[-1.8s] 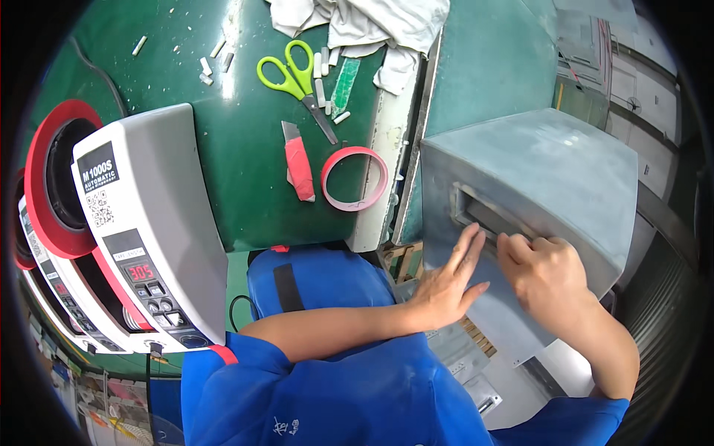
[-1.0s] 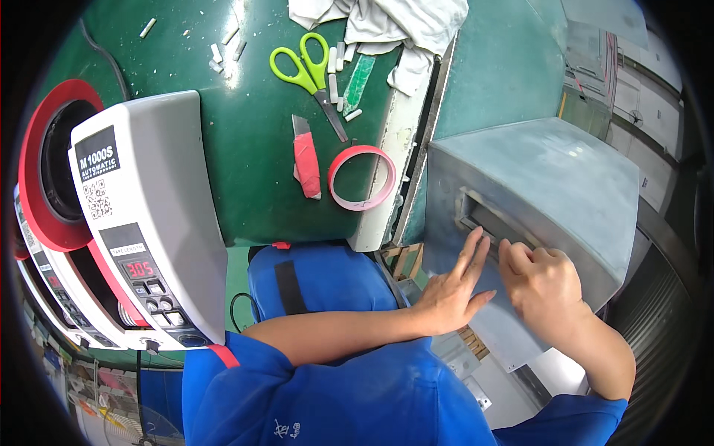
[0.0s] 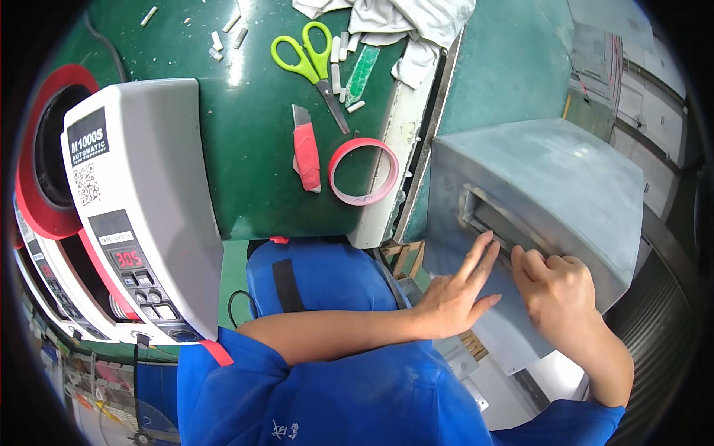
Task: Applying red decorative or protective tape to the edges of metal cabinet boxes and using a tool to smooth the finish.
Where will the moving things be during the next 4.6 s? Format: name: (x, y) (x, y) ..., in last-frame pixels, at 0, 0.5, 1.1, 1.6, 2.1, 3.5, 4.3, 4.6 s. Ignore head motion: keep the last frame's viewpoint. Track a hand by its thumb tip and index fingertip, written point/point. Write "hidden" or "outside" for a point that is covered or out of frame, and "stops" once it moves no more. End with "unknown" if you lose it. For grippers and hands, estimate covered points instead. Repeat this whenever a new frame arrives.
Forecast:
thin flat metal file: (505, 248) (499, 240) (494, 239) (488, 253) (456, 249) (432, 221) stops
left hand: (492, 300)/(489, 245) (489, 295)/(485, 238) (487, 294)/(482, 237) (467, 295)/(476, 244) (459, 267)/(463, 261) (397, 238)/(387, 232) (383, 234)/(395, 222) (383, 234)/(394, 220)
right hand: (531, 289)/(530, 270) (527, 283)/(526, 268) (522, 282)/(523, 269) (498, 292)/(499, 269) (451, 308)/(468, 283) (426, 221)/(407, 216) (429, 217)/(414, 213) (427, 217)/(413, 212)

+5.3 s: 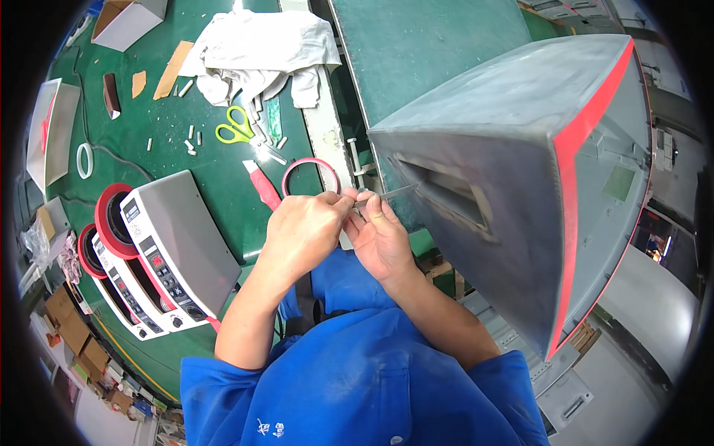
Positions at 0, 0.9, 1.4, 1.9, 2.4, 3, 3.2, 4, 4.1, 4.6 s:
thin flat metal file: (383, 197) (387, 194) (391, 201) stops
left hand: (332, 221)/(339, 205) (341, 215)/(350, 203) (356, 228)/(356, 222) (355, 230)/(357, 220) (363, 232)/(366, 221) (369, 226)/(368, 216) (368, 230)/(366, 221) (362, 228)/(359, 217) (363, 227)/(360, 217) (367, 225)/(366, 216)
right hand: (379, 197)/(360, 196) (383, 195)/(366, 194) (386, 203)/(372, 205) (391, 205)/(378, 205) (404, 202)/(389, 204) stops

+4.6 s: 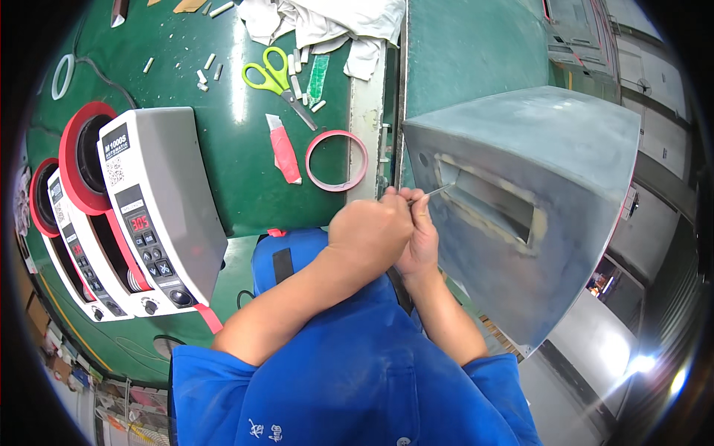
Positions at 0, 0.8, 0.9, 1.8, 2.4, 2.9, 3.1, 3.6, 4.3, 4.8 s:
thin flat metal file: (424, 196) (429, 198) (428, 197) (475, 250) (484, 263) (487, 261) (490, 255) (482, 268) (475, 246) (484, 252)
left hand: (394, 216)/(393, 207) (391, 220)/(395, 208) (391, 221)/(395, 208) (422, 283)/(449, 259) (425, 301)/(455, 268) (427, 305)/(460, 266) (431, 299)/(466, 260) (419, 313)/(446, 282) (436, 284)/(447, 263) (427, 296)/(454, 260)
right hand: (429, 197)/(415, 196) (431, 198)/(416, 196) (429, 198)/(415, 196) (480, 249)/(458, 237) (492, 259)/(478, 257) (497, 256)/(484, 255) (500, 253)/(486, 252) (487, 270)/(471, 268) (481, 244)/(467, 242) (492, 249)/(479, 251)

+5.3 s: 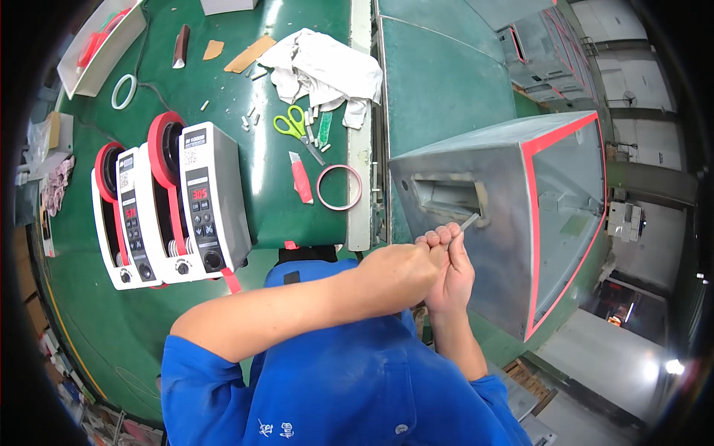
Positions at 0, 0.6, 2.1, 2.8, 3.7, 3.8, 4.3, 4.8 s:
thin flat metal file: (459, 230) (460, 229) (453, 224) (451, 239) (430, 221) (433, 216) (442, 217) (445, 217)
left hand: (419, 267)/(432, 242) (418, 269)/(435, 239) (415, 261)/(428, 242) (394, 277)/(410, 254) (393, 226)/(394, 218) (403, 216)/(397, 213) (427, 207)/(410, 212) (432, 209)/(412, 214)
right hand: (464, 229)/(455, 229) (462, 235)/(452, 236) (454, 230)/(444, 227) (449, 239)/(440, 239) (428, 221)/(418, 211) (428, 215)/(420, 206) (433, 214)/(429, 207) (438, 213)/(432, 208)

